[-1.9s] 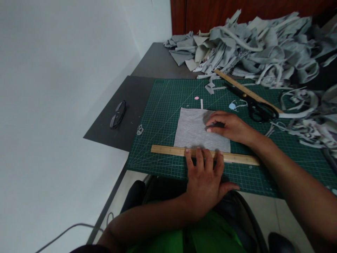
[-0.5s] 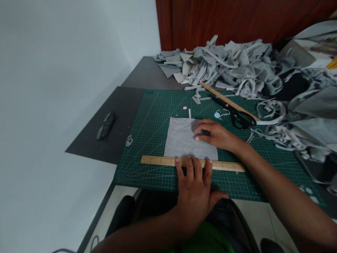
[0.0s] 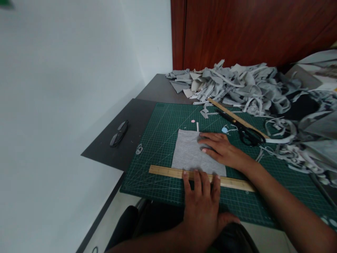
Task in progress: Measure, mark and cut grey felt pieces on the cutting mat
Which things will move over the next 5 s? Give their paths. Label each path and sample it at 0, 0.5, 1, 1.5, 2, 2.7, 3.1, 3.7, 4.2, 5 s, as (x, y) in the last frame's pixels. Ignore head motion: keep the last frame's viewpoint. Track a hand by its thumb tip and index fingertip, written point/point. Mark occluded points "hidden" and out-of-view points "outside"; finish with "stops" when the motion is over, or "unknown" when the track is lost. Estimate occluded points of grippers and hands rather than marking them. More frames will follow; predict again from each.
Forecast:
short pale felt strip: (197, 126) (197, 126) (197, 126) (197, 126) (200, 124) (218, 131) hidden hidden hidden hidden
left hand: (241, 221)/(216, 174) (246, 228)/(215, 175) (240, 225)/(215, 173) (239, 223)/(215, 173) (240, 226)/(215, 174) (236, 220)/(214, 173) (237, 220)/(215, 172) (240, 226)/(215, 174) (244, 226)/(216, 175) (244, 229)/(214, 175)
right hand: (203, 150)/(197, 145) (195, 157)/(187, 143) (201, 141)/(197, 132) (204, 138)/(200, 130) (202, 143)/(196, 132) (223, 130)/(217, 132) (256, 117)/(256, 110) (200, 158)/(191, 147) (193, 159)/(186, 142) (210, 173)/(208, 167)

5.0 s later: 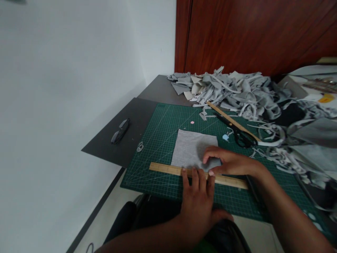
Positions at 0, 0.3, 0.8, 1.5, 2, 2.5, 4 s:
left hand: (235, 221)/(210, 173) (230, 216)/(209, 170) (229, 213)/(210, 170) (206, 179)/(212, 172) (203, 179)/(211, 173) (203, 179)/(211, 172) (210, 182)/(210, 171)
right hand: (207, 171)/(204, 165) (212, 138)/(211, 140) (216, 131)/(207, 135) (212, 138)/(211, 136) (204, 149)/(203, 145) (203, 149)/(199, 142) (202, 149)/(198, 142)

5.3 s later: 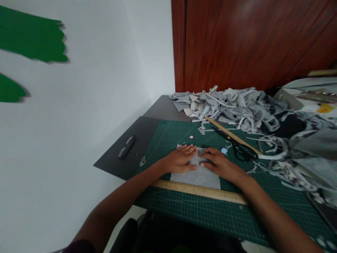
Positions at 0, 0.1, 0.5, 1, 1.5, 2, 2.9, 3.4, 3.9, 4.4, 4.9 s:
grey felt square: (195, 167) (195, 167) (198, 167) (197, 168) (198, 171) (199, 170) (198, 168) (199, 167) (199, 165) (197, 161) (202, 172)
wooden ruler: (197, 190) (197, 190) (197, 190) (197, 190) (201, 182) (201, 183) (202, 181) (204, 182) (204, 175) (219, 173) (218, 174)
left hand: (198, 170)/(198, 150) (195, 167)/(198, 150) (190, 155)/(194, 143) (191, 162)/(196, 143) (192, 163)/(196, 143) (192, 163)/(197, 143) (183, 159)/(189, 142) (181, 159)/(187, 147) (186, 151)/(185, 146) (188, 157)/(183, 152) (205, 185)/(188, 173)
right hand: (202, 163)/(198, 158) (202, 163)/(198, 158) (203, 164)/(199, 158) (198, 172)/(194, 164) (191, 184)/(188, 182) (194, 186)/(188, 185) (186, 202)/(175, 185) (195, 190)/(184, 193) (196, 180)/(193, 178) (205, 175)/(208, 174) (201, 164)/(198, 166)

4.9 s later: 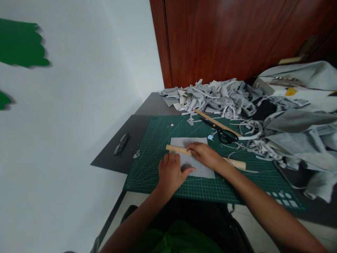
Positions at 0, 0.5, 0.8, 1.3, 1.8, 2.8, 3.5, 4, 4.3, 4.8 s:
wooden ruler: (204, 157) (197, 166) (195, 171) (193, 171) (196, 173) (196, 172) (194, 171) (195, 172) (196, 173) (192, 172)
left hand: (194, 168)/(179, 160) (193, 172)/(192, 163) (192, 174)/(195, 171) (189, 173)/(192, 169) (221, 215)/(207, 173) (205, 192)/(192, 160) (180, 168)/(187, 161) (192, 176)/(194, 172) (194, 175)/(193, 170) (185, 174)/(188, 174)
right hand: (190, 151)/(187, 153) (193, 154)/(187, 150) (192, 157)/(187, 149) (189, 155)/(187, 144) (191, 148)/(191, 140) (199, 141)/(201, 142) (191, 170)/(190, 166) (191, 168)/(190, 167) (192, 156)/(188, 152) (193, 151)/(192, 142)

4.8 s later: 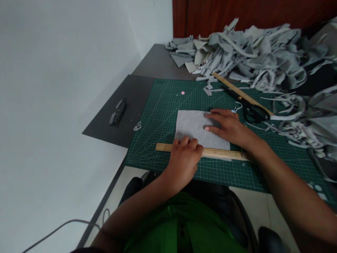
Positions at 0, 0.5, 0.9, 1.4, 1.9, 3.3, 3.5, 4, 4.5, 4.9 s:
left hand: (195, 154)/(199, 154) (205, 157)/(209, 142) (197, 153)/(204, 141) (204, 158)/(211, 144) (213, 161)/(207, 151) (218, 181)/(219, 152) (217, 182)/(219, 152) (216, 180)/(218, 151) (217, 177)/(217, 150) (224, 189)/(217, 150)
right hand: (206, 128)/(205, 117) (212, 118)/(208, 114) (214, 115)/(210, 115) (214, 118)/(211, 115) (197, 140)/(188, 138) (213, 116)/(213, 115) (213, 114)/(214, 116) (213, 112)/(216, 115) (214, 114)/(215, 113) (215, 116)/(213, 113)

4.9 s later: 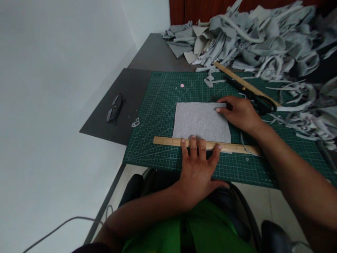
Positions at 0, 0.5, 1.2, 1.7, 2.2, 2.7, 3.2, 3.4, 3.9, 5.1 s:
wooden ruler: (208, 145) (205, 144) (204, 144) (203, 143) (203, 144) (201, 143) stops
left hand: (226, 184)/(218, 144) (210, 149)/(217, 149) (203, 147)/(213, 144) (203, 147)/(214, 144) (209, 146)/(213, 143) (210, 149)/(205, 129) (210, 150)/(204, 128) (210, 150)/(204, 129) (206, 148)/(203, 129) (206, 148)/(203, 128)
right hand: (216, 109)/(214, 106) (217, 109)/(214, 105) (218, 109)/(222, 110) (222, 107)/(223, 109) (223, 108)/(224, 110) (224, 104)/(226, 108) (199, 125)/(197, 108) (202, 122)/(202, 105) (219, 114)/(216, 105) (194, 123)/(191, 110)

